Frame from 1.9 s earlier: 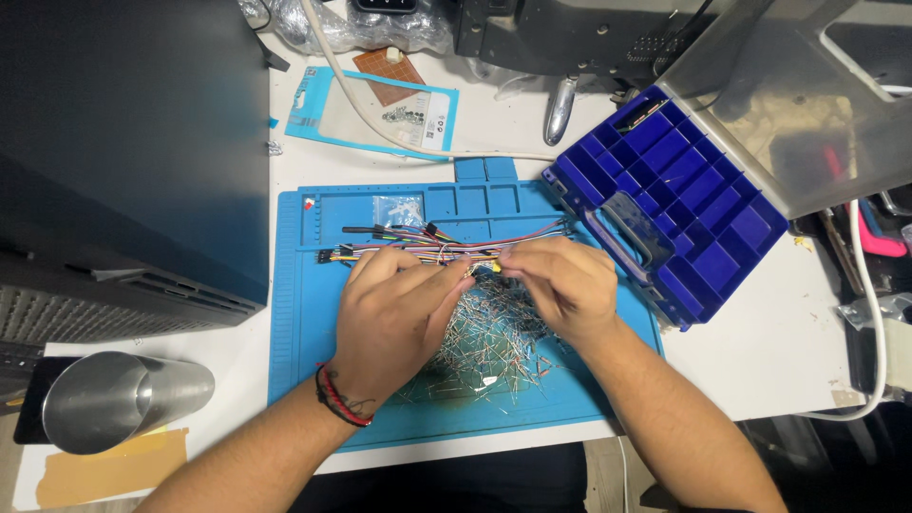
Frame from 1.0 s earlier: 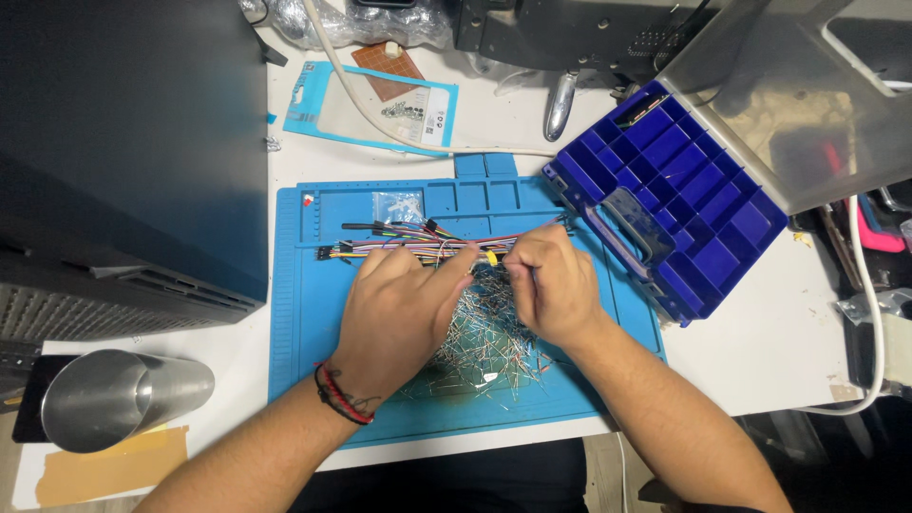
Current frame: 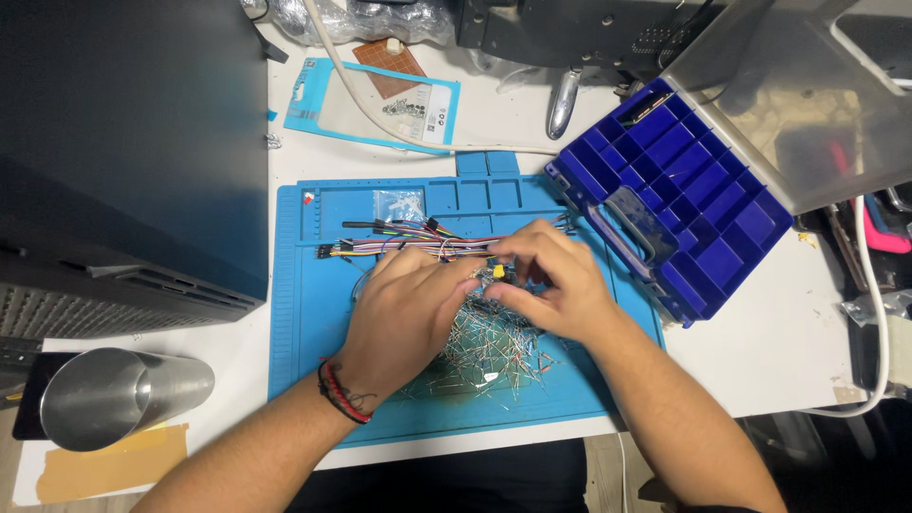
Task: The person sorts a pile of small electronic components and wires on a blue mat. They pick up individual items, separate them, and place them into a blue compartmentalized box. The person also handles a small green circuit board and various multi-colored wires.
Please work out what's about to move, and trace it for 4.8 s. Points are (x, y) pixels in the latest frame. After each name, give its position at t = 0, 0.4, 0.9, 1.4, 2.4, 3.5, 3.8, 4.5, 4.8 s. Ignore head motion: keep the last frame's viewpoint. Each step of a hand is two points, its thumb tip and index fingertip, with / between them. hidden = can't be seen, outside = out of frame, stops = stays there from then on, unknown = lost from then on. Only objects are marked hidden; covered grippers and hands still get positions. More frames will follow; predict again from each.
bunch of yellow LEDs: (494, 272) (498, 271) (494, 262) (480, 267) (481, 279) hidden hidden (713, 166) (690, 174)
left hand: (473, 282)/(486, 263) (469, 289)/(488, 261) (455, 277)/(487, 259) (460, 285)/(484, 270) (471, 290)/(466, 316) (472, 292)/(488, 276) (480, 286)/(483, 305) (489, 316)/(493, 297) (487, 314)/(490, 296)
right hand: (486, 286)/(493, 252) (490, 269)/(489, 258) (487, 261)/(484, 253) (491, 264)/(488, 263) (490, 266)/(484, 275) (489, 275)/(481, 271) (495, 272)/(489, 271) (736, 152)/(738, 152) (714, 156)/(712, 128)

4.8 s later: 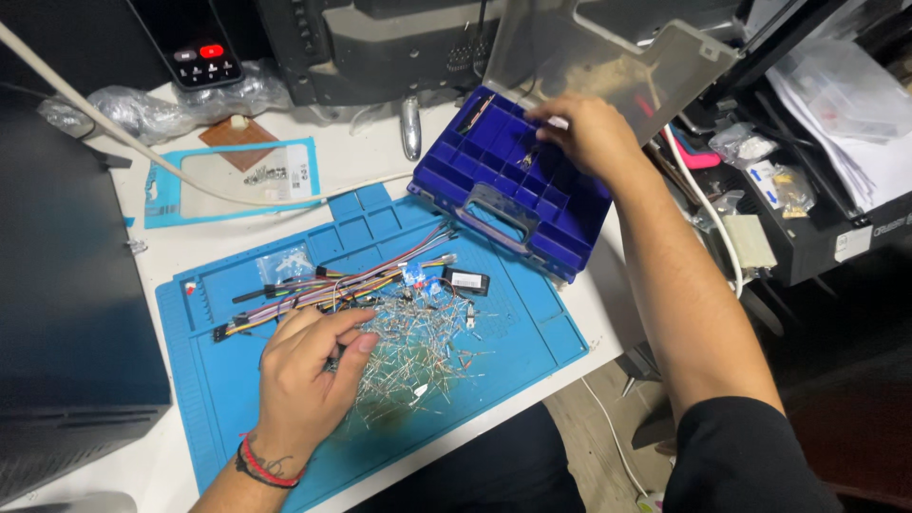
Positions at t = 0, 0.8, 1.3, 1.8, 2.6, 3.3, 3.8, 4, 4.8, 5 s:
small white-capped component: hidden (236, 363) hidden hidden (299, 331) (335, 301) (440, 139) (442, 143) stops
black module with white label: (466, 281) (466, 281) (466, 281) (466, 281) (466, 281) (466, 281) (466, 281) (466, 281) (466, 281) (452, 267)
left hand: (372, 335)/(371, 318) (109, 344)/(163, 307) (249, 322)/(257, 323) (273, 358)/(259, 371) (308, 336)/(284, 333) (345, 306)/(333, 304) (335, 302)/(322, 290) (329, 304)/(317, 287) (311, 314)/(325, 290) (307, 304)/(324, 288)
right hand: (538, 136)/(529, 114) (354, 280)/(345, 265) (350, 296)/(335, 275) (356, 275)/(341, 262) (330, 319)/(311, 314) (341, 322)/(338, 290) (439, 154)/(450, 125) (439, 157)/(451, 131) (422, 243)/(420, 235) (457, 282)/(458, 261)

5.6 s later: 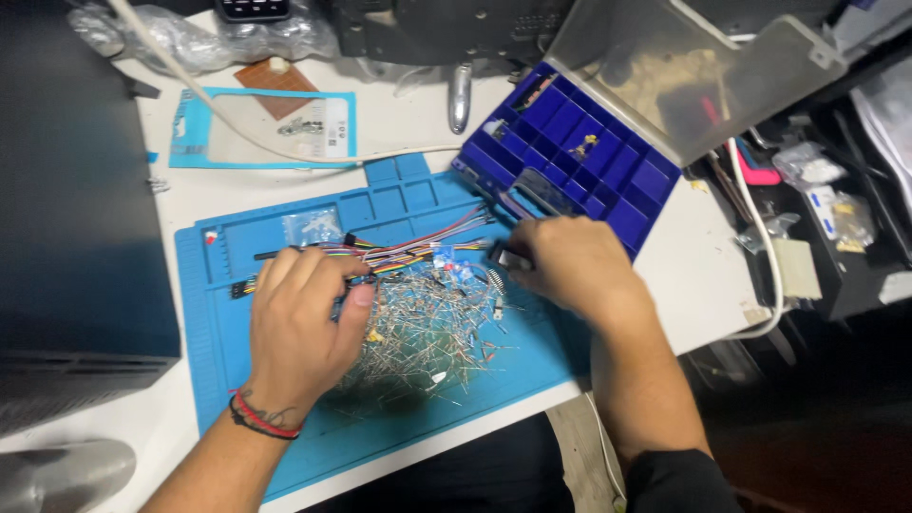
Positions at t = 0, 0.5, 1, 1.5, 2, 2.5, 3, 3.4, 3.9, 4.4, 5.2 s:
black module with white label: (510, 258) (608, 238) (599, 244) (591, 250) stops
left hand: (369, 291)/(365, 273) (378, 295)/(365, 279) (367, 287)/(357, 274) (319, 274)/(318, 268) (333, 299)/(331, 297) (335, 301)/(323, 274) (309, 296)/(318, 299) (339, 309)/(328, 293) (347, 322)/(361, 265) (369, 300)/(361, 294) (372, 293)/(370, 271)
right hand: (518, 276)/(520, 250) (611, 258)/(617, 232) (554, 218)/(555, 200) (381, 287)/(360, 265) (368, 277)/(359, 267) (356, 309)/(365, 303) (362, 303)/(356, 292) (367, 315)/(367, 296) (367, 310)/(370, 294) (375, 307)/(377, 294) (556, 171)/(554, 159)

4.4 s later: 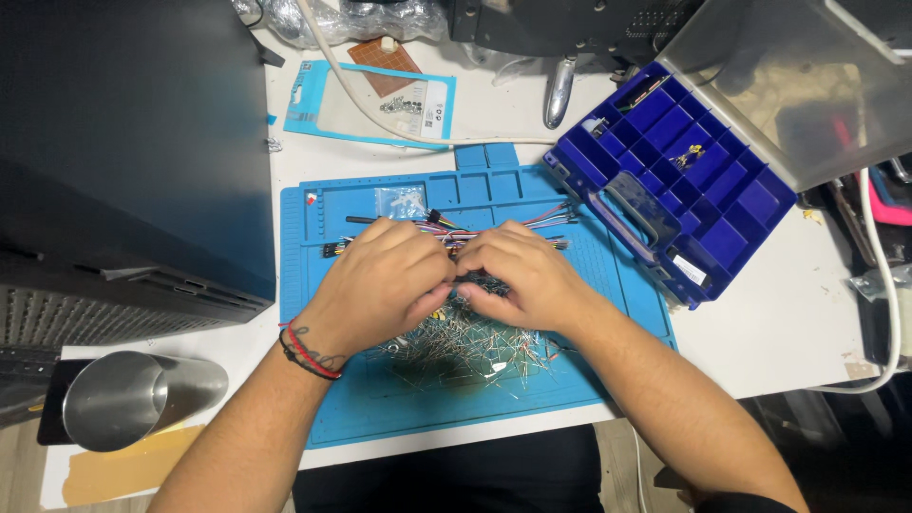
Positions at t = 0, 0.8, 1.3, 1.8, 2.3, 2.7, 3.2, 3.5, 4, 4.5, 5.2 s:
bunch of yellow LEDs: hidden hidden hidden hidden hidden hidden (488, 277) (499, 264) (513, 268) stops
left hand: (450, 282)/(443, 274) (455, 275)/(457, 253) (453, 267)/(454, 249) (454, 311)/(461, 290) (424, 320)/(443, 304) (454, 285)/(453, 286) (473, 288)/(466, 262) (465, 276)/(471, 264) (470, 281)/(475, 252) (474, 274)/(479, 252) (462, 265)/(481, 261)
right hand: (457, 289)/(459, 277) (660, 181)/(660, 168) (663, 169)/(676, 157) (501, 276)/(504, 263) (524, 241)/(500, 242) (496, 267)/(484, 256) (479, 280)/(473, 278) (491, 267)/(494, 264) (487, 269)/(485, 269) (497, 265)/(497, 265) (488, 261)/(483, 264)

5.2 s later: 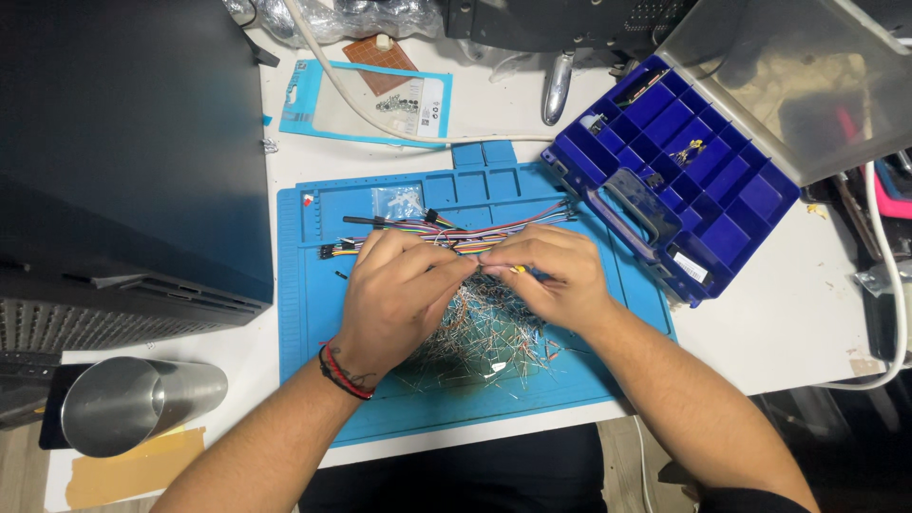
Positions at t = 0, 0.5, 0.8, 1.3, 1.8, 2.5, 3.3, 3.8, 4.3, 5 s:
bunch of yellow LEDs: (516, 269) (515, 268) (513, 267) (503, 276) (492, 255) (497, 240) (481, 267) (470, 262) (445, 240) (482, 267)
left hand: (460, 266)/(478, 262) (465, 268)/(481, 261) (465, 270)/(477, 260) (471, 274)/(482, 258) (472, 271)/(475, 257) (462, 253)/(459, 254) (480, 275)/(479, 264) (469, 270)/(472, 270) (448, 251)/(449, 243) (460, 279)/(471, 240)
right hand: (485, 262)/(480, 266) (479, 263)/(480, 262) (485, 260)/(485, 260) (479, 264)/(478, 267) (477, 264)/(478, 255) (489, 257)/(481, 237) (482, 279)/(476, 222) (480, 287)/(469, 230) (473, 291)/(457, 252) (486, 274)/(480, 256)

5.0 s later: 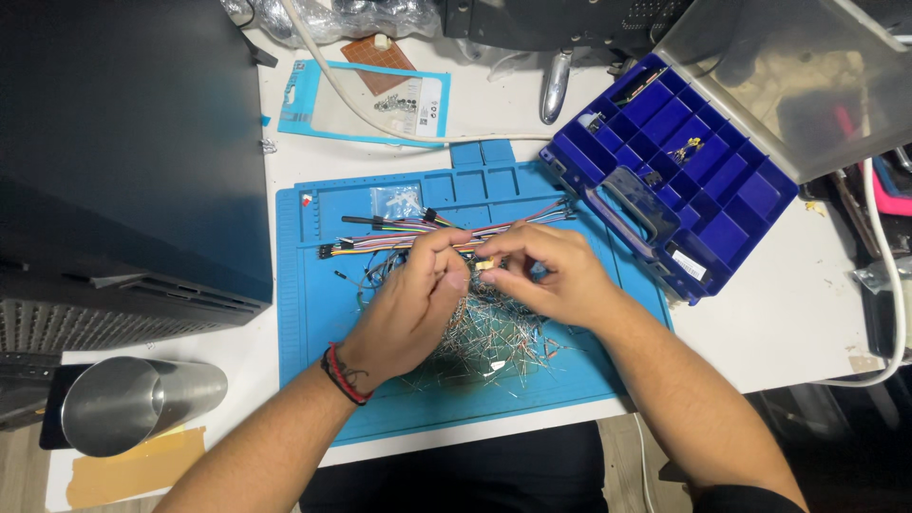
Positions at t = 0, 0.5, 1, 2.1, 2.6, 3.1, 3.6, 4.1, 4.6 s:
bunch of yellow LEDs: (482, 265) (495, 263) (487, 258) (505, 262) (511, 260) (517, 259) (536, 205) (682, 150) hidden
left hand: (460, 277)/(471, 238) (456, 268)/(464, 223) (468, 267)/(471, 241) (460, 269)/(480, 261) (458, 272)/(480, 264) (465, 275)/(476, 270) (490, 298)/(467, 248) (481, 295)/(473, 262) (439, 293)/(458, 270)
right hand: (486, 272)/(480, 255) (481, 262)/(474, 256) (480, 259)/(476, 252) (487, 256)/(486, 260) (486, 260)/(484, 267) (486, 262)/(488, 263) (604, 192)/(588, 196) (709, 119)/(714, 135) (647, 129)/(666, 88)

